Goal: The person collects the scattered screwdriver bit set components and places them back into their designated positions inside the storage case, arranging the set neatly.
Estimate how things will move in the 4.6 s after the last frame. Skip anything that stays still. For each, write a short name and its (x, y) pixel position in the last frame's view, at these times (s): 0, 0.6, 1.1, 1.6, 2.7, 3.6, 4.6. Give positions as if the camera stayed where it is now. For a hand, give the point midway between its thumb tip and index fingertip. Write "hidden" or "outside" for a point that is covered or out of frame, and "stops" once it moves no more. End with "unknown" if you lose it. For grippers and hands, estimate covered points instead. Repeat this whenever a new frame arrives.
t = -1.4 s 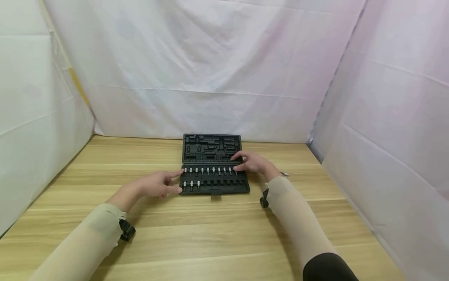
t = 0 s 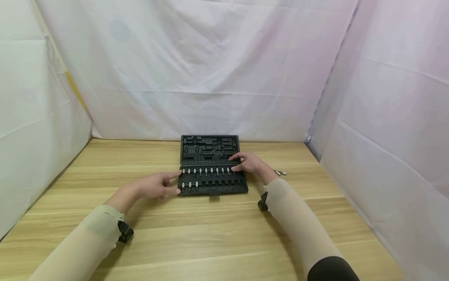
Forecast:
silver screwdriver bit socket: (283, 173) (283, 173) (283, 173) (283, 173) (284, 173) (287, 164) (267, 157)
right hand: (231, 165) (247, 157) (269, 161) (286, 167) (286, 174) (290, 167) (270, 157)

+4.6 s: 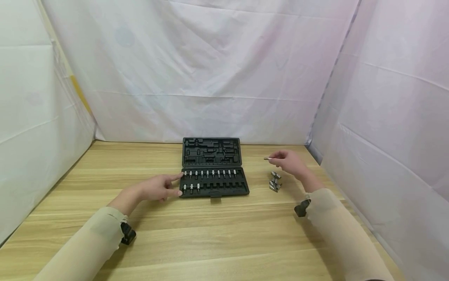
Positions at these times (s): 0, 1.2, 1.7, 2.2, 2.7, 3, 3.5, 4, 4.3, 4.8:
silver screwdriver bit socket: (268, 159) (248, 164) (247, 163) (247, 163) (244, 166) (241, 169) stops
right hand: (271, 160) (250, 164) (247, 163) (246, 163) (243, 165) (240, 169) stops

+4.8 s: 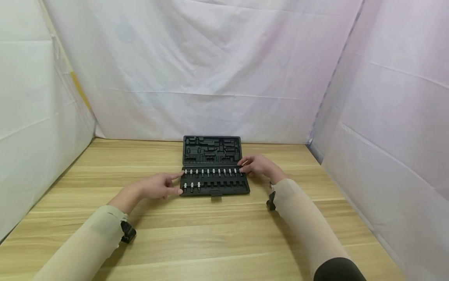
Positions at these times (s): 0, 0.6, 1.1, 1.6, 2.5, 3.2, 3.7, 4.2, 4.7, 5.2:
silver screwdriver bit socket: hidden hidden hidden hidden hidden (279, 175) (279, 175) (280, 174) (283, 169) (266, 162)
right hand: (240, 168) (240, 169) (240, 169) (240, 169) (241, 168) (261, 160) (281, 173) (284, 176) (286, 172) (266, 162)

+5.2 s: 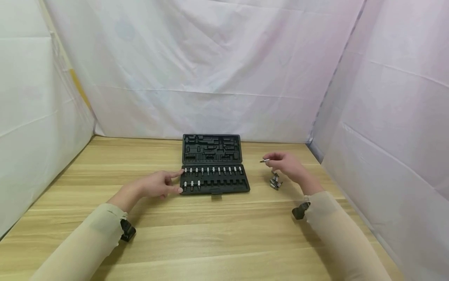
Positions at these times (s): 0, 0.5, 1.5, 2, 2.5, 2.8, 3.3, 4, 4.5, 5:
silver screwdriver bit socket: (265, 161) (240, 166) (213, 174) (205, 180) (206, 183) stops
right hand: (266, 162) (239, 165) (212, 175) (205, 181) (206, 183) (205, 184) (204, 183) stops

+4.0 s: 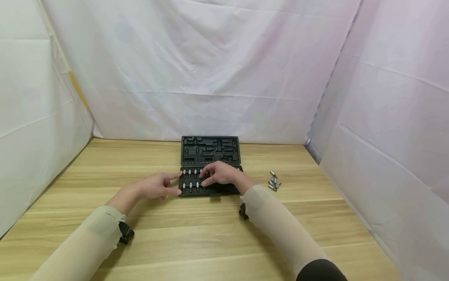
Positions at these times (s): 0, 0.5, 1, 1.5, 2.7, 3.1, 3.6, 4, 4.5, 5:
silver screwdriver bit socket: (272, 173) (272, 173) (272, 173) (272, 173) (272, 172) (272, 172) (273, 171) (274, 166) (271, 161) (249, 162)
right hand: (200, 182) (200, 182) (200, 182) (222, 172) (275, 172) (274, 173) (275, 172) (275, 168) (271, 160) (249, 162)

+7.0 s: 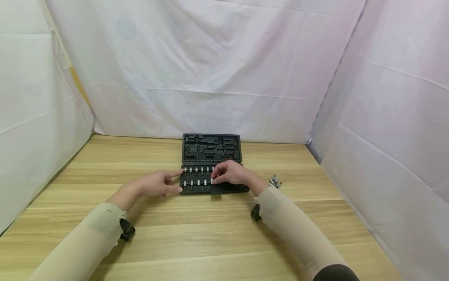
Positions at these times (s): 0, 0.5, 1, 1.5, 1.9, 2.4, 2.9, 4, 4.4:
right hand: (213, 182) (209, 179) (207, 180) (206, 180) (207, 179) (206, 179) (206, 180) (252, 172) (277, 183)

